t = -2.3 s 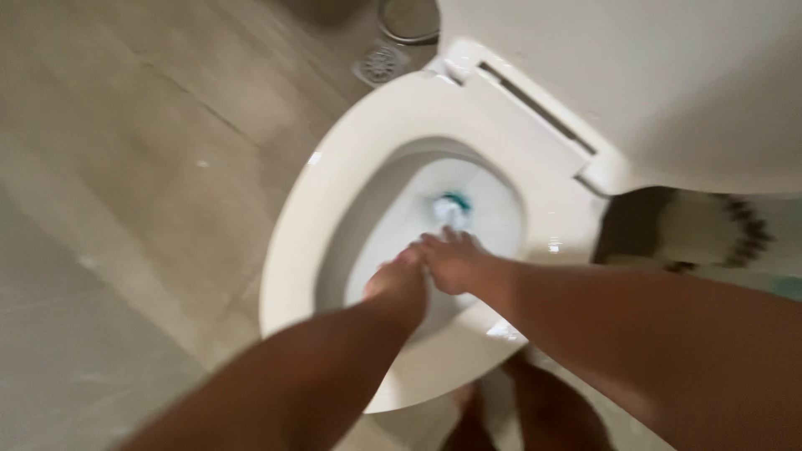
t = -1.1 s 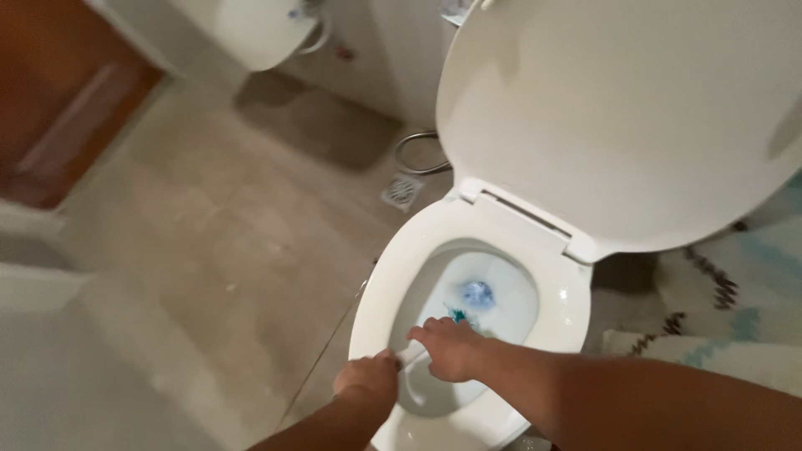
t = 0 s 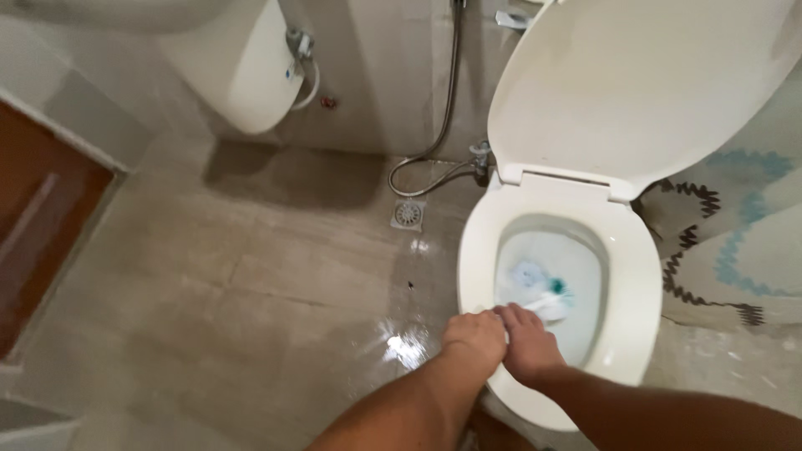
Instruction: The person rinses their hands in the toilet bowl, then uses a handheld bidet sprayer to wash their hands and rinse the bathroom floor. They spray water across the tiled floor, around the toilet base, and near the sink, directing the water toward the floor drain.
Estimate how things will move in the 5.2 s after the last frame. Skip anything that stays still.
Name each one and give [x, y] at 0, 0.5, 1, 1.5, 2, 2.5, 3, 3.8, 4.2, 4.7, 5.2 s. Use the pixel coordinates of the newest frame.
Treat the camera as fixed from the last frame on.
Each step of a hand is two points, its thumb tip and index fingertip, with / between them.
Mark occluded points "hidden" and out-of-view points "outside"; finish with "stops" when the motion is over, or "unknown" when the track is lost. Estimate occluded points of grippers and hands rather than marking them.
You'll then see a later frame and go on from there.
white toilet brush with teal bristles and grey grip: [520, 313] [532, 273] [479, 157] outside outside outside stops
chrome handheld bidet sprayer with hose: hidden hidden outside outside outside outside outside outside [217, 322] outside outside
left hand: [491, 337]/[489, 332] [507, 289]/[504, 279] [398, 131]/[402, 134] outside outside outside outside [460, 21]/outside [191, 261]/[218, 284] outside outside
right hand: [506, 343]/[499, 313] [503, 291]/[504, 272] [428, 146]/[431, 135] outside outside outside outside outside/[501, 12] outside outside outside

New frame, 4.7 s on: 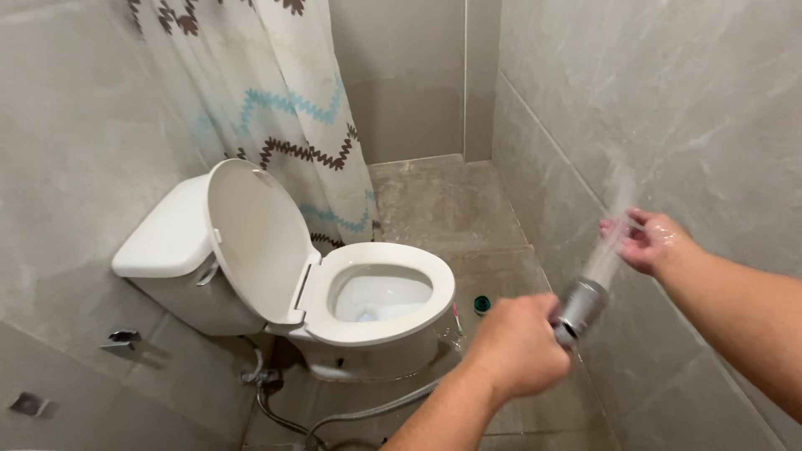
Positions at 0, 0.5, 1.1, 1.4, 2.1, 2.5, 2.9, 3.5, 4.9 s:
chrome handheld bidet sprayer with hose: [571, 319] [609, 397] outside outside outside outside outside outside outside
left hand: [552, 341]/[550, 331] [579, 444]/[584, 414] outside outside outside outside outside outside outside
right hand: [630, 212]/[620, 218] [631, 279]/[624, 277] [667, 370]/[663, 360] [737, 390]/[711, 375] outside outside outside outside outside

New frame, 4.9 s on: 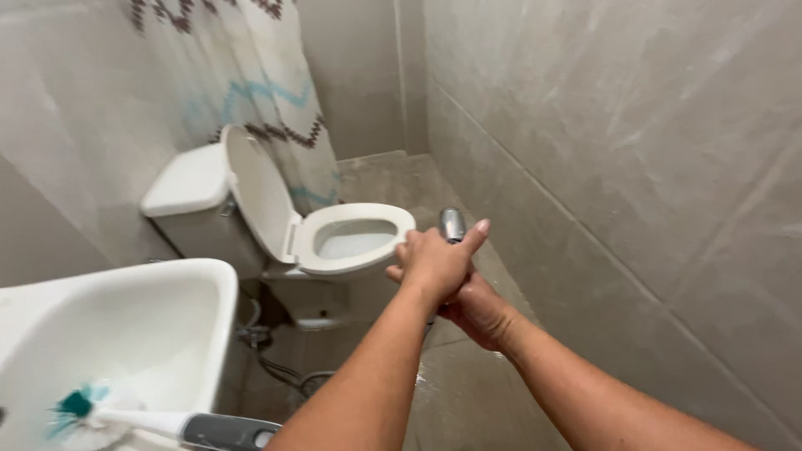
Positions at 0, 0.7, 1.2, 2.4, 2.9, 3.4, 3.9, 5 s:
chrome handheld bidet sprayer with hose: [452, 244] [439, 282] [437, 273] [417, 272] [456, 238] [432, 219] [436, 216] [505, 297]
left hand: [486, 227]/[450, 248] [439, 217]/[435, 234] [439, 229]/[433, 236] [415, 214]/[420, 229] [471, 268]/[455, 250] [445, 248]/[439, 230] [446, 236]/[432, 225] [494, 328]/[489, 316]
right hand: [427, 280]/[416, 244] [423, 304]/[424, 290] [423, 299]/[425, 284] [406, 292]/[408, 282] [440, 208]/[446, 223] [419, 171]/[419, 194] [405, 159]/[420, 176] [508, 237]/[507, 246]

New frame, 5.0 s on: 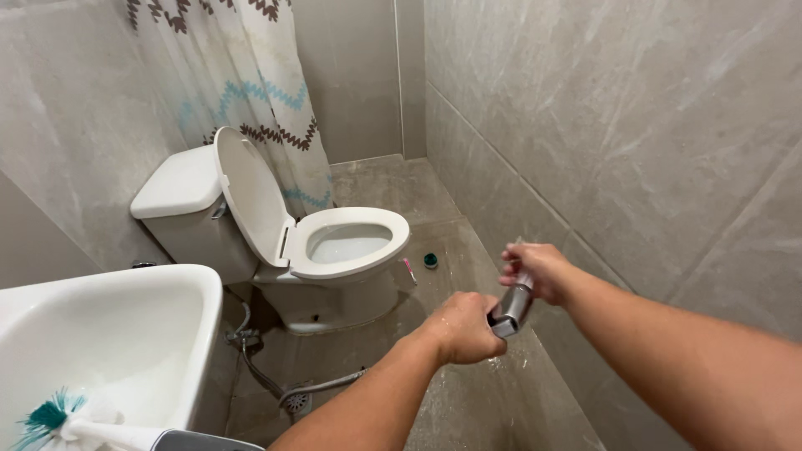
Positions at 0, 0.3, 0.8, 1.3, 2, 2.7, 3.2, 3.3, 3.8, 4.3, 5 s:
chrome handheld bidet sprayer with hose: [509, 313] [518, 300] [537, 374] [519, 350] [532, 447] outside outside outside outside outside outside
left hand: [497, 346]/[491, 332] [509, 342]/[507, 327] [507, 399]/[509, 383] [514, 393]/[511, 373] outside outside outside outside outside outside outside
right hand: [511, 250]/[510, 258] [576, 257]/[566, 248] [618, 277]/[607, 271] [571, 312]/[501, 339] [571, 352]/[562, 365] [698, 443]/[689, 436] [677, 425]/[669, 419] [683, 424]/[676, 413] [670, 401]/[658, 389] [621, 407]/[610, 400] outside

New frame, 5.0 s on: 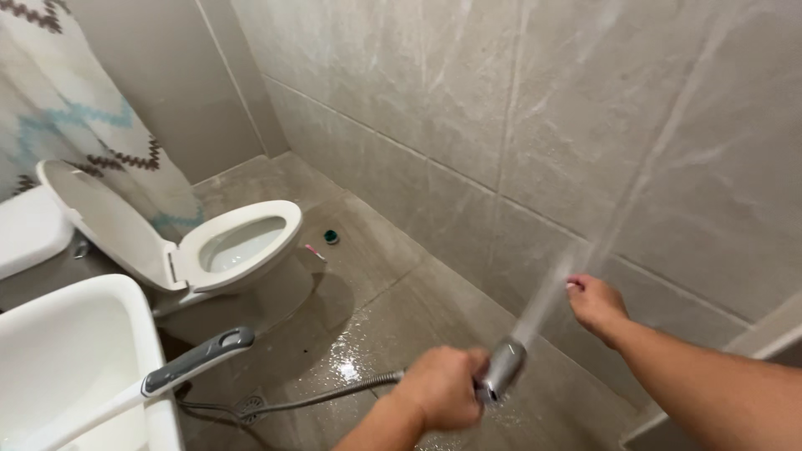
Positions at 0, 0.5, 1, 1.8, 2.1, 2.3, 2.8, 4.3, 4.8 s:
chrome handheld bidet sprayer with hose: [499, 372] [497, 436] [421, 338] [424, 238] [417, 221] [412, 220] [389, 188] [343, 117] [340, 116]
left hand: [472, 404]/[483, 390] [459, 447]/[473, 431] [403, 363]/[411, 350] [409, 259]/[413, 253] [415, 244]/[413, 238] [411, 244]/[408, 237] [380, 205]/[379, 199] [337, 127]/[338, 129] [335, 126]/[336, 128]
right hand: [569, 286]/[567, 283] [586, 317]/[580, 305] [480, 293]/[476, 289] [427, 222]/[422, 225] [429, 211]/[426, 213] [426, 208]/[422, 213] [403, 183]/[399, 189] [347, 124]/[347, 129] [344, 133]/[344, 137]

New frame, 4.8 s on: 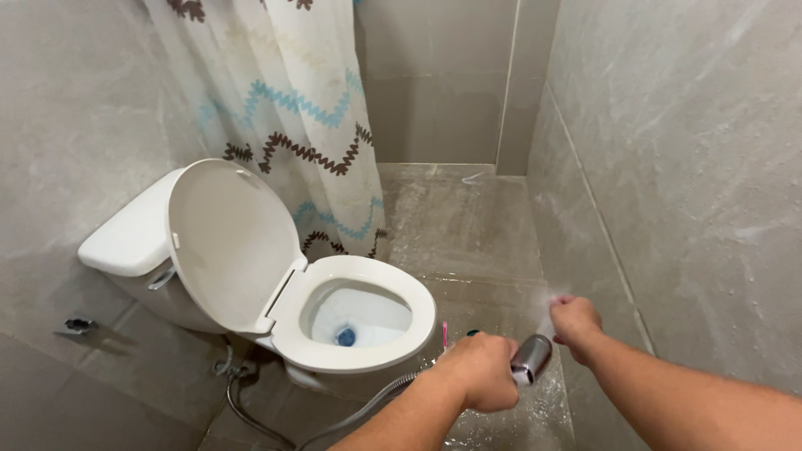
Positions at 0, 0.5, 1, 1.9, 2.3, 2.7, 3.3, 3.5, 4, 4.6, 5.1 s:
chrome handheld bidet sprayer with hose: [529, 361] [498, 367] [512, 340] [507, 324] [491, 314] [504, 326] [493, 362] [494, 370] [470, 346] [364, 340] [291, 380]
left hand: [498, 384]/[505, 372] [480, 389]/[475, 378] [491, 376]/[498, 359] [486, 356]/[488, 337] [481, 346]/[477, 329] [487, 355]/[487, 343] [483, 395]/[477, 382] [483, 401]/[478, 386] [460, 378]/[454, 365] [380, 361]/[365, 352] [309, 400]/[301, 396]
right hand: [551, 301]/[549, 303] [526, 315]/[520, 318] [546, 328]/[538, 329] [516, 311]/[511, 313] [518, 324]/[510, 323] [520, 333]/[511, 335] [526, 335]/[518, 334] [516, 339]/[508, 338] [493, 335]/[483, 334] [377, 325]/[368, 332] [307, 363]/[296, 393]

